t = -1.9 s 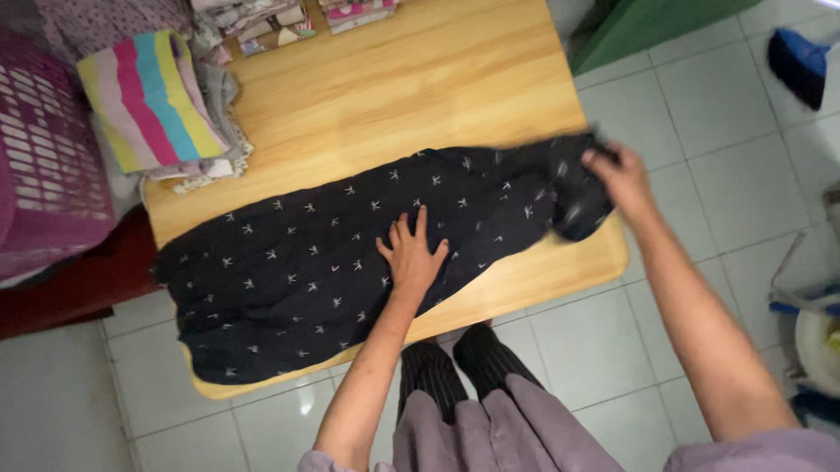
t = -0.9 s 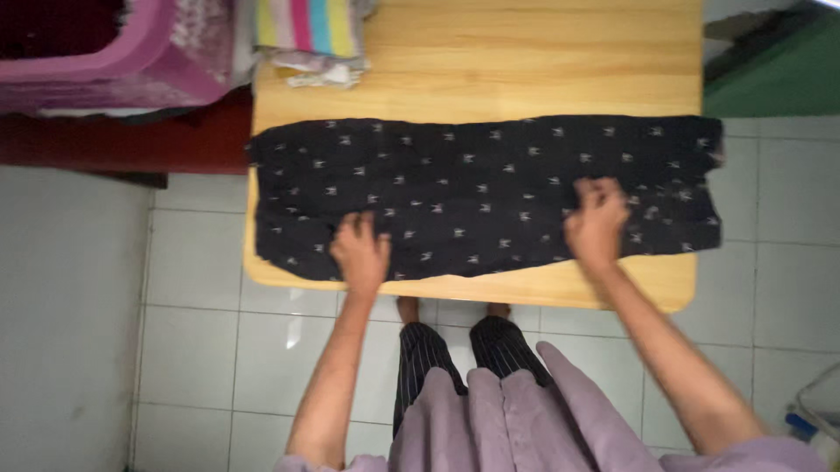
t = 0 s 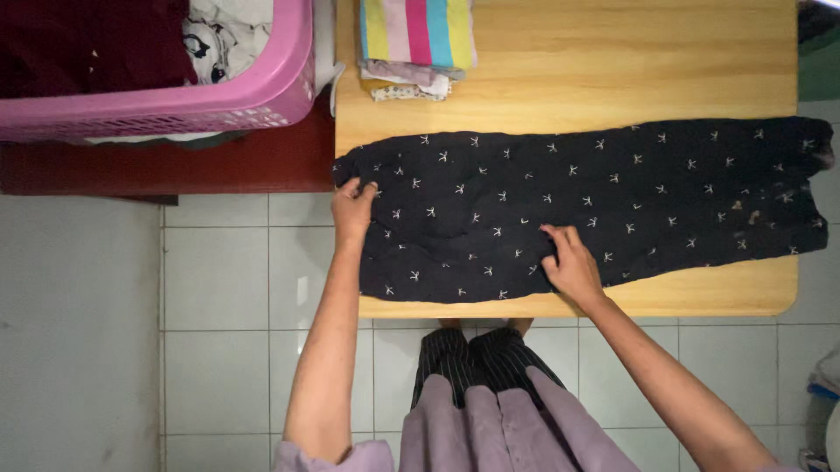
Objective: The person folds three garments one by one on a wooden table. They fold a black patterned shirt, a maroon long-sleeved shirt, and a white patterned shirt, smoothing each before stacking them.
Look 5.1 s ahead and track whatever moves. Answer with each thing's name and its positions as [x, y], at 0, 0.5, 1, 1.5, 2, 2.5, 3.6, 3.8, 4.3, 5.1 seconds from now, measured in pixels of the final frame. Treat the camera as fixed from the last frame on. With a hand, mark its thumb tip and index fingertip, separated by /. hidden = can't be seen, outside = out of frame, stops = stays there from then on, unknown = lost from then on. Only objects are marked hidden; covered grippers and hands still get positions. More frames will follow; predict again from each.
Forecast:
black patterned garment: [577, 207] [571, 202] [561, 208] [560, 211] [556, 197] [554, 197] [552, 194] [549, 191] [550, 185] [518, 209]
left hand: [370, 180]/[361, 178] [332, 174]/[325, 172] [341, 189]/[311, 163] [341, 206]/[307, 196] [317, 214]/[311, 214] [327, 218]/[316, 218] [315, 172]/[297, 169] [349, 178]/[331, 156] [368, 205]/[349, 175] [482, 190]/[462, 163]
right hand: [550, 258]/[545, 227] [493, 169]/[491, 144] [484, 135]/[484, 131] [486, 175]/[485, 158] [509, 175]/[513, 148] [485, 220]/[489, 191] [495, 157]/[501, 130] [506, 159]/[520, 126] [591, 200]/[608, 179] [706, 159]/[726, 133]

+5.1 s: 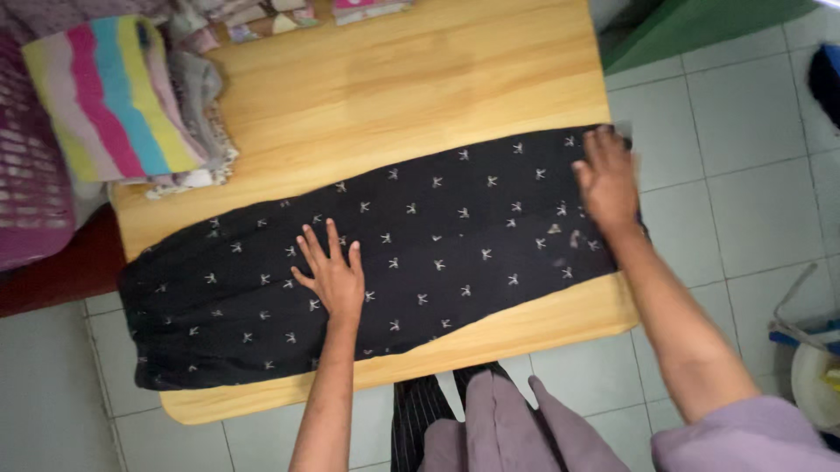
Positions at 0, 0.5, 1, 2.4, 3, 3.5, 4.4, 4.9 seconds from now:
black patterned garment: [394, 257] [383, 246] [382, 246] [311, 273] [296, 272] [322, 263] [365, 249] [359, 250]
left hand: [357, 242]/[328, 219] [478, 280]/[471, 242] [488, 234]/[472, 210] [328, 254]/[351, 246] [296, 291]/[264, 272] [213, 318]/[199, 315] [402, 332]/[396, 302] [390, 294]/[395, 278]
right hand: [573, 161]/[589, 128] [570, 208]/[603, 181] [579, 194]/[586, 178] [366, 324]/[361, 270] [364, 308]/[359, 272] [355, 302]/[351, 279] [409, 233]/[424, 220] [418, 228]/[426, 190]

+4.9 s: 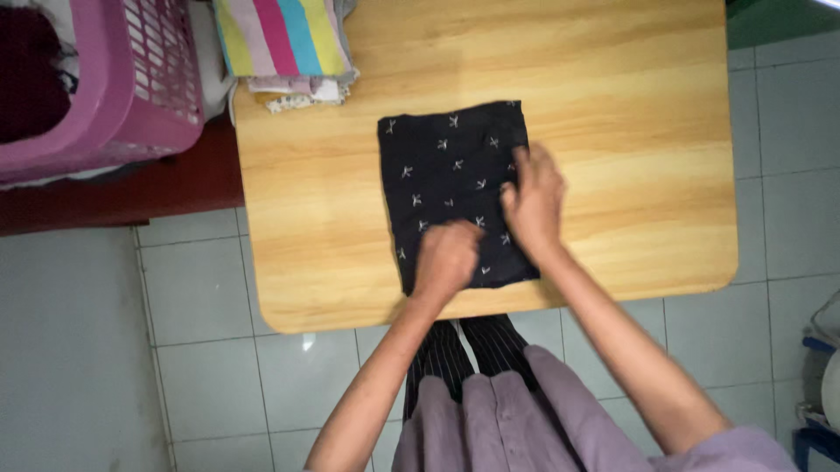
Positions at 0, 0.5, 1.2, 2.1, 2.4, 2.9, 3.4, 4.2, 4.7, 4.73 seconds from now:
black patterned garment: [459, 194] [454, 201] [457, 199] [604, 96] outside outside outside stops
left hand: [472, 246]/[478, 232] [402, 185]/[376, 162] [409, 229]/[376, 209] [540, 119]/[524, 83] [552, 29]/[529, 4] [585, 51]/[580, 9] [541, 77]/[538, 75] [391, 165]/[385, 160] [91, 161]/[83, 158] [67, 161]/[60, 158]
right hand: [506, 188]/[521, 151] [497, 169]/[510, 134] [511, 203]/[542, 184] [641, 131]/[642, 117] [650, 39]/[657, 27] [614, 30]/outside [578, 77]/[585, 70] [439, 135]/[449, 134] [215, 93]/[217, 83] [201, 89]/[202, 78]

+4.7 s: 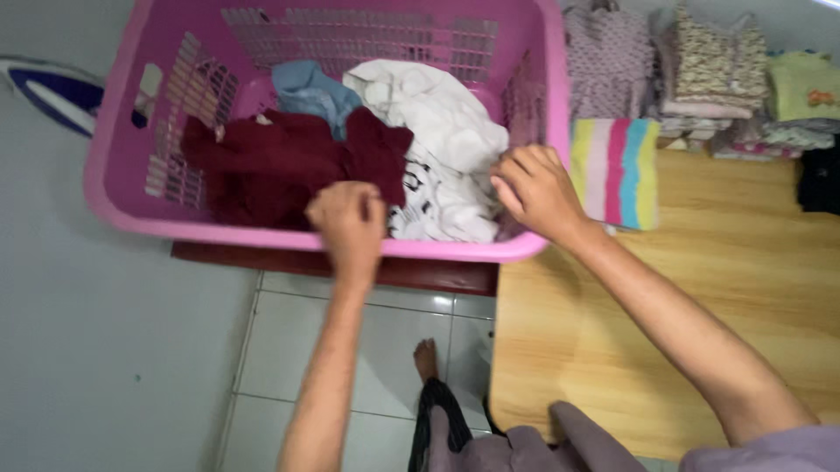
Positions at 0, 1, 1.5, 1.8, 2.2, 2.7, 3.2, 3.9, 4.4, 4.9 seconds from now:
maroon long-sleeved shirt with flowers: [289, 168] [290, 160] [337, 130] [509, 239] [578, 352] [588, 359] [617, 352] [674, 310] [650, 317] [637, 316]
left hand: [376, 196]/[373, 193] [300, 175]/[291, 137] [364, 160]/[347, 136] [519, 298]/[526, 280] [631, 407]/[654, 369] [503, 341]/[503, 314] [564, 337]/[578, 313] [619, 368]/[623, 333] [559, 367]/[556, 365] [578, 393]/[563, 351]
right hand: [496, 181]/[500, 175] [346, 208]/[331, 177] [404, 171]/[417, 157] [570, 306]/[612, 310] [719, 382]/[732, 366] [640, 403]/[654, 363] [701, 424]/[714, 398] [662, 384]/[682, 325] [653, 460]/[642, 432] [690, 376]/[699, 344]

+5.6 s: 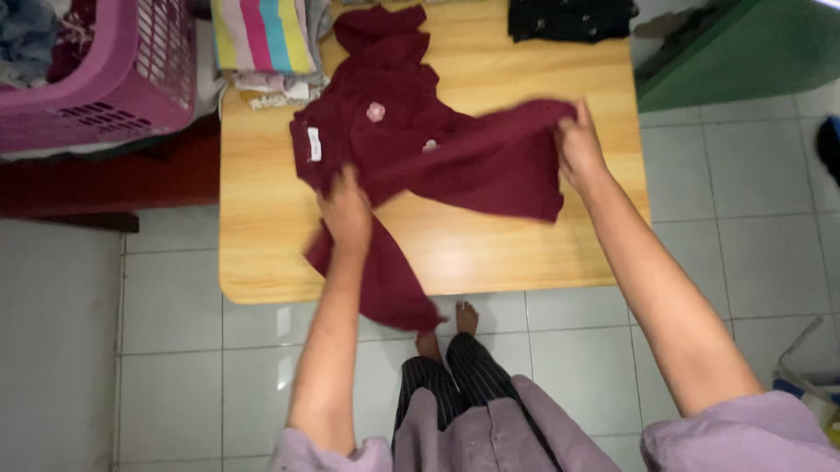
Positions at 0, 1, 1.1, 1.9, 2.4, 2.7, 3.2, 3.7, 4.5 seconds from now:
maroon long-sleeved shirt with flowers: [427, 155] [469, 157] [462, 156] [438, 169] [461, 173] [464, 173] [467, 178] [464, 179] [458, 175]
left hand: [358, 185]/[347, 159] [408, 285]/[413, 258] [429, 288]/[425, 259] [417, 289]/[421, 277] [401, 272]/[376, 247] [399, 268]/[378, 236] [405, 222]/[399, 201] [413, 87]/[435, 66] [401, 74]/[391, 57]
right hand: [561, 115]/[570, 87] [562, 232]/[564, 222] [592, 210]/[603, 203] [594, 220]/[600, 191] [424, 258]/[423, 227] [568, 186]/[597, 166] [554, 157]/[570, 142] [557, 76]/[548, 69] [549, 100]/[546, 94]

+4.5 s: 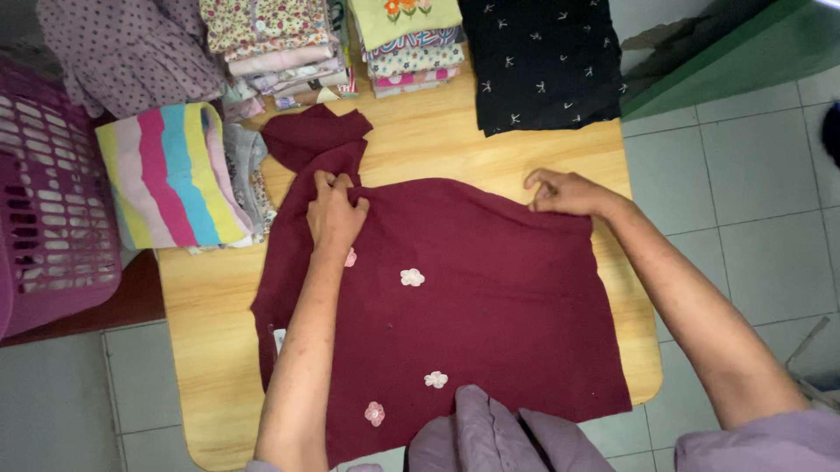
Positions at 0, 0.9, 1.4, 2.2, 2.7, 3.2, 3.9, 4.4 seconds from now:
maroon long-sleeved shirt with flowers: [440, 308] [445, 313] [441, 310] [449, 302] [445, 303] [443, 335] [467, 327] [487, 306]
left hand: [364, 201]/[349, 184] [326, 286]/[295, 258] [336, 348]/[299, 326] [348, 443]/[342, 407] [339, 425]/[346, 409] [322, 404]/[327, 403] [322, 319]/[308, 300] [343, 378]/[331, 361]
right hand: [533, 207]/[529, 196] [532, 180]/[545, 152] [598, 249]/[629, 231] [593, 377]/[601, 350] [570, 381]/[573, 374] [604, 338]/[611, 336] [579, 276]/[585, 247] [544, 406]/[527, 346]

